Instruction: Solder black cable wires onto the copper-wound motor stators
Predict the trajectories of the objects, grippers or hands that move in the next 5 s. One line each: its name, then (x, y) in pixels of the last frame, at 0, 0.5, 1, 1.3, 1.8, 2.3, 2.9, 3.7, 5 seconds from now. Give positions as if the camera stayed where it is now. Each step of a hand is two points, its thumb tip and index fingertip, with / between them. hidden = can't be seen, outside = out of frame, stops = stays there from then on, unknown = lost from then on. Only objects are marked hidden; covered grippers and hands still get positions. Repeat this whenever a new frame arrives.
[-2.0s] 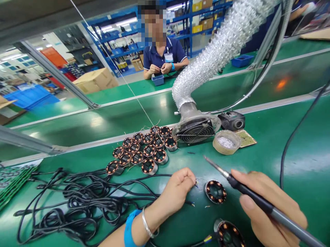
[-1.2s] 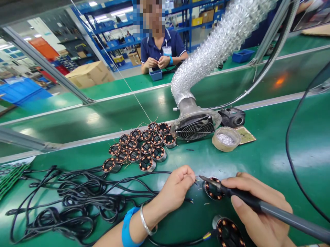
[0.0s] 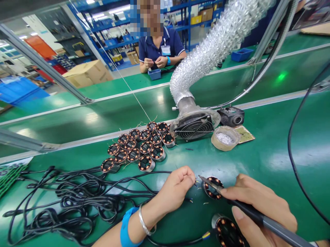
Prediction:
soldering iron: (252, 212) (250, 212) (252, 211) (252, 210) (228, 191) (219, 193) (224, 192) (268, 207) (269, 213)
left hand: (193, 180)/(192, 184) (193, 180)/(192, 184) (193, 180)/(191, 184) (193, 180)/(192, 185) (200, 180)/(193, 188) (199, 182)/(193, 190) (196, 183)/(196, 189) (196, 181)/(197, 189) (197, 181)/(195, 191)
right hand: (235, 204)/(223, 197) (233, 204)/(221, 197) (236, 202)/(225, 196) (236, 200)/(225, 195) (213, 185)/(204, 174) (209, 186)/(198, 182) (212, 182)/(204, 176) (246, 197)/(237, 193) (248, 203)/(240, 189)

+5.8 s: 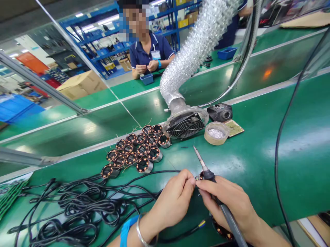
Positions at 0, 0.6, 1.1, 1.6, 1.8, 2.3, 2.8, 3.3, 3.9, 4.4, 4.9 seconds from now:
soldering iron: (219, 198) (220, 196) (223, 192) (261, 205) (257, 203) (255, 212) (259, 220) (262, 218) (245, 166) (219, 188) (218, 184)
black power cable: (89, 200) (88, 201) (88, 200) (90, 202) (90, 202) (91, 202) (91, 203) (91, 202) (92, 200) (94, 196) (94, 192)
left hand: (194, 178)/(192, 189) (194, 178)/(191, 189) (193, 177)/(191, 189) (194, 177)/(192, 190) (193, 177)/(191, 190) (194, 178)/(192, 191) (195, 179)/(192, 193) (194, 179)/(191, 193) (192, 175)/(192, 188) (199, 184)/(196, 188) (194, 177)/(194, 181)
right hand: (207, 189)/(196, 184) (206, 191)/(201, 184) (206, 183)/(201, 176) (242, 196)/(230, 188) (240, 195)/(231, 190) (237, 205)/(227, 199) (240, 212)/(229, 201) (244, 209)/(234, 200) (226, 158)/(220, 151) (206, 181)/(199, 178) (205, 181)/(199, 176)

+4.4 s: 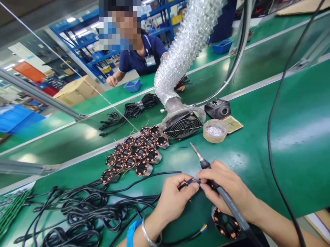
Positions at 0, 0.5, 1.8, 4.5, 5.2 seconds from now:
soldering iron: (219, 188) (217, 184) (210, 180) (142, 133) hidden
copper-wound motor stator: (208, 183) (206, 180) hidden (139, 143) hidden
copper-wound motor stator: (225, 222) (225, 222) (225, 222) (136, 151) hidden
black power cable: (92, 205) (87, 198) (49, 229) outside (90, 106)
black power cable: (64, 237) (64, 237) (64, 237) outside (92, 105)
left hand: (199, 185)/(197, 189) (194, 178)/(194, 182) (193, 185)/(198, 190) outside (83, 107)/(86, 105)
right hand: (206, 181)/(198, 180) (204, 181)/(198, 178) (201, 180)/(190, 171) (126, 138)/(129, 132) unknown

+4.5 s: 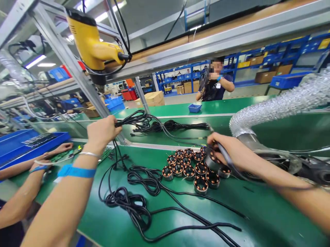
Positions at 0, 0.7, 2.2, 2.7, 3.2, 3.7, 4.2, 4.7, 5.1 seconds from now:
soldering iron: (223, 151) hidden hidden hidden outside outside outside outside outside
copper-wound motor stator: (212, 158) hidden (231, 134) stops
copper-wound motor stator: (212, 163) hidden (229, 140) stops
black power cable: (126, 121) (177, 113) (181, 133) stops
black power cable: (126, 121) (178, 114) (170, 132) stops
copper-wound motor stator: hidden hidden (172, 172) (167, 170) (165, 170) outside outside outside outside
copper-wound motor stator: hidden hidden hidden (169, 162) (163, 159) (269, 220) stops
left hand: (121, 127)/(115, 123) (171, 112)/(172, 111) (174, 165)/(178, 163) (171, 165)/(170, 159) (163, 168)/(163, 163) (295, 241)/(271, 230) (258, 236)/(265, 237) (274, 242)/outside outside

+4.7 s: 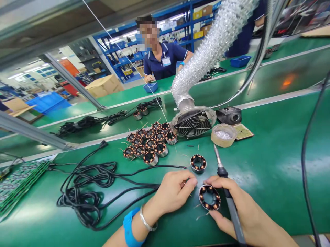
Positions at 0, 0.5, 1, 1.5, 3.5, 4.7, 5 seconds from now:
soldering iron: (228, 196) (227, 195) (226, 195) (230, 192) (232, 176) (226, 187) (230, 182)
copper-wound motor stator: (209, 198) (210, 197) (209, 193) (211, 190) (213, 191) (215, 190) (220, 188)
black power cable: (98, 175) (98, 175) (98, 175) (98, 175) (88, 197) (96, 190) (92, 189)
left hand: (195, 179)/(197, 184) (203, 185)/(192, 196) (202, 195)/(194, 207) (207, 204)/(201, 216) (158, 180)/(151, 188) (196, 175)/(195, 187) (205, 181)/(205, 196)
right hand: (216, 205)/(210, 185) (214, 203)/(212, 185) (212, 199)/(211, 184) (212, 196)/(214, 181) (211, 188)/(214, 170) (213, 201)/(212, 182) (217, 186)/(215, 180)

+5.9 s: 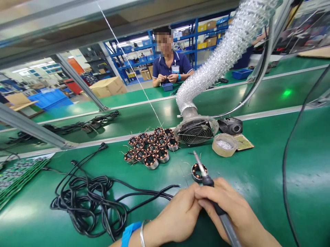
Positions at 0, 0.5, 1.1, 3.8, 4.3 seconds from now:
soldering iron: (217, 203) (231, 192) (254, 199) hidden hidden
black power cable: (93, 199) (97, 194) (100, 189) (108, 186) (108, 185)
left hand: (205, 194)/(207, 205) (208, 193)/(203, 203) (204, 189)/(202, 192) (207, 190)/(204, 198) (207, 190)/(204, 198)
right hand: (207, 200)/(199, 192) (217, 191)/(213, 182) (232, 194)/(226, 186) unknown

